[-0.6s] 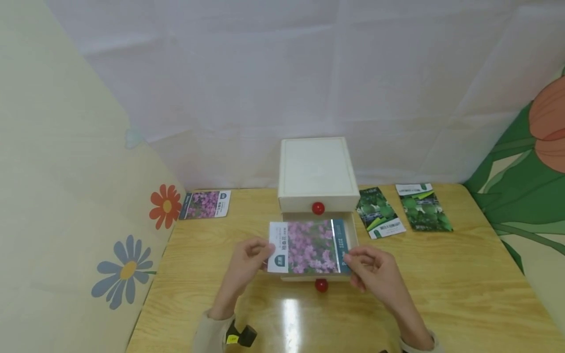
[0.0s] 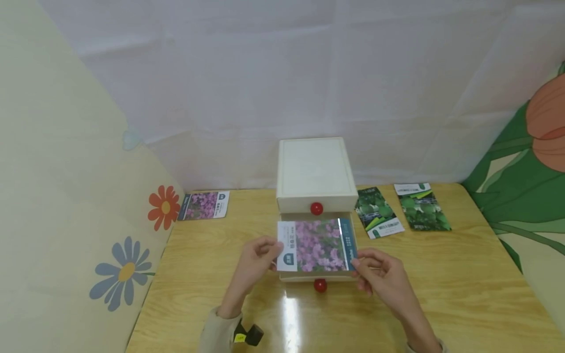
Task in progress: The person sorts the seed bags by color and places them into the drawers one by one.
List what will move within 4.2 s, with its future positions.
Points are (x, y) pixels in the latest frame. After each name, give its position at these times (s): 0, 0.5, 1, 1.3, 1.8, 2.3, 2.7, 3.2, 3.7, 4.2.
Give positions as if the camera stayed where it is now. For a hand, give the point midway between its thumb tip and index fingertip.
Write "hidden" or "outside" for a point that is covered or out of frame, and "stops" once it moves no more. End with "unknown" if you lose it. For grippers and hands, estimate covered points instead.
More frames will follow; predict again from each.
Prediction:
pink flower seed packet: (316, 245) (319, 240) (318, 234) (318, 235) (318, 232) (318, 232) (318, 229) stops
left hand: (284, 249) (286, 247) (285, 245) (285, 246) (285, 244) (284, 244) (285, 241) (286, 239) (287, 237) (287, 235)
right hand: (357, 262) (360, 255) (358, 247) (358, 249) (357, 246) (357, 244) (357, 240) (355, 238) (354, 234) (351, 234)

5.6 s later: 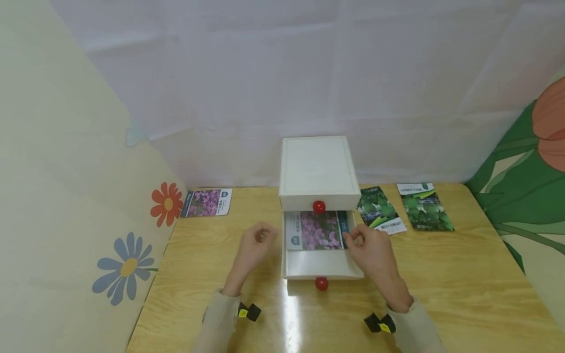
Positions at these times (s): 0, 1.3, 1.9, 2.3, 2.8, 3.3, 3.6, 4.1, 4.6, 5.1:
pink flower seed packet: (207, 202) (207, 202) (207, 202) (207, 206) (206, 212) (205, 218) (205, 223) (208, 229) (210, 237) (215, 247)
left hand: (279, 232) (233, 216) (223, 220) (225, 223) (225, 231) (225, 239) (225, 245) (230, 251) (231, 261) (235, 274)
right hand: (351, 240) (315, 260) (294, 275) (284, 285) (270, 305) (260, 314) (259, 311) (259, 306) (256, 300) (255, 290)

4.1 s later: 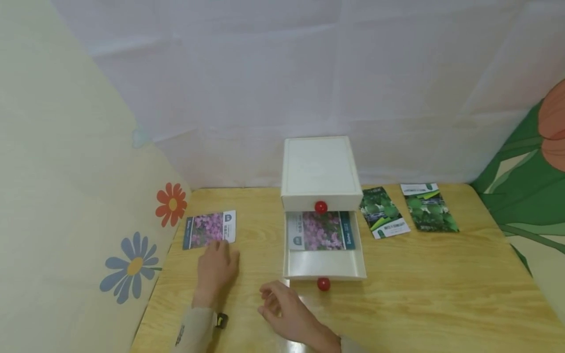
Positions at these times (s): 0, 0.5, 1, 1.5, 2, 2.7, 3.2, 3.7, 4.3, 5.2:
pink flower seed packet: (210, 229) (212, 237) (217, 247) (223, 256) (224, 264) (226, 264) (226, 263) (225, 265) (223, 266) (220, 264)
left hand: (233, 251) (234, 261) (238, 274) (242, 286) (244, 291) (223, 271) (203, 262) (201, 264) (192, 264) (185, 265)
right hand: (261, 306) (258, 300) (257, 290) (255, 285) (255, 282) (256, 273) (255, 269) (250, 275) (250, 271) (247, 267)

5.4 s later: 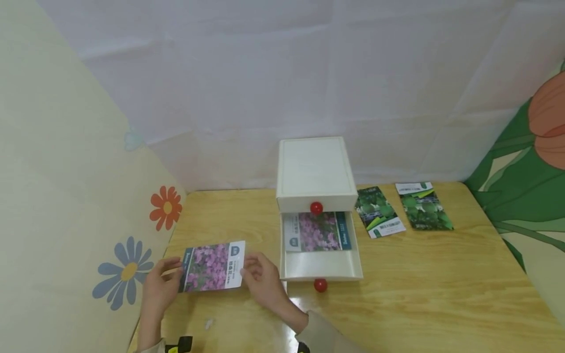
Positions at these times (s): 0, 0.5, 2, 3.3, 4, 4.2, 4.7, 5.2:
pink flower seed packet: (213, 267) (206, 267) (245, 264) (279, 261) (298, 258) (302, 258) (310, 254) (317, 249)
left hand: (179, 268) (173, 266) (209, 269) (242, 266) (261, 265) (265, 263) (274, 263) (282, 260)
right hand: (242, 268) (240, 265) (286, 265) (324, 263) (341, 261) (345, 261) (353, 257) (358, 255)

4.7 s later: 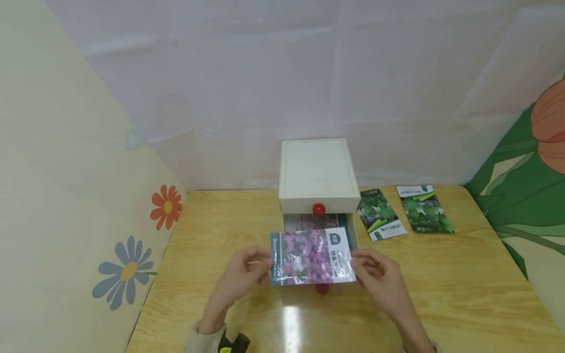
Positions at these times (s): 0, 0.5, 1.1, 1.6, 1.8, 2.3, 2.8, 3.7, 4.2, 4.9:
pink flower seed packet: (312, 256) (318, 251) (320, 247) (321, 243) (321, 242) (321, 244) (321, 247) (317, 254) stops
left hand: (275, 264) (283, 262) (287, 263) (289, 266) (289, 267) (290, 268) (290, 267) (285, 269) (282, 255) (280, 220)
right hand: (355, 260) (360, 258) (360, 258) (362, 261) (362, 262) (361, 262) (361, 262) (363, 268) (357, 275) (328, 298)

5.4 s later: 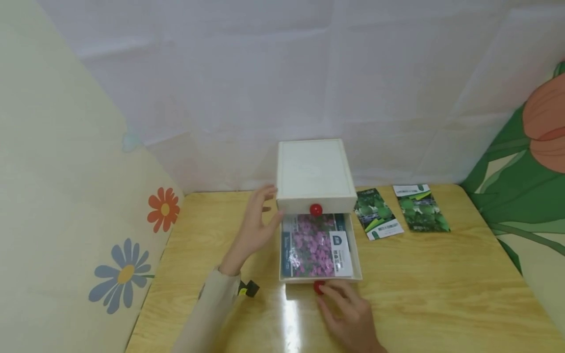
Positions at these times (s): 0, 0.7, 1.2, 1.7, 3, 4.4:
white drawer with red knob: (319, 251) (318, 251) (318, 247) (319, 243) (318, 236) (317, 229)
right hand: (321, 297) (320, 294) (319, 290) (319, 282) (319, 265) (318, 251)

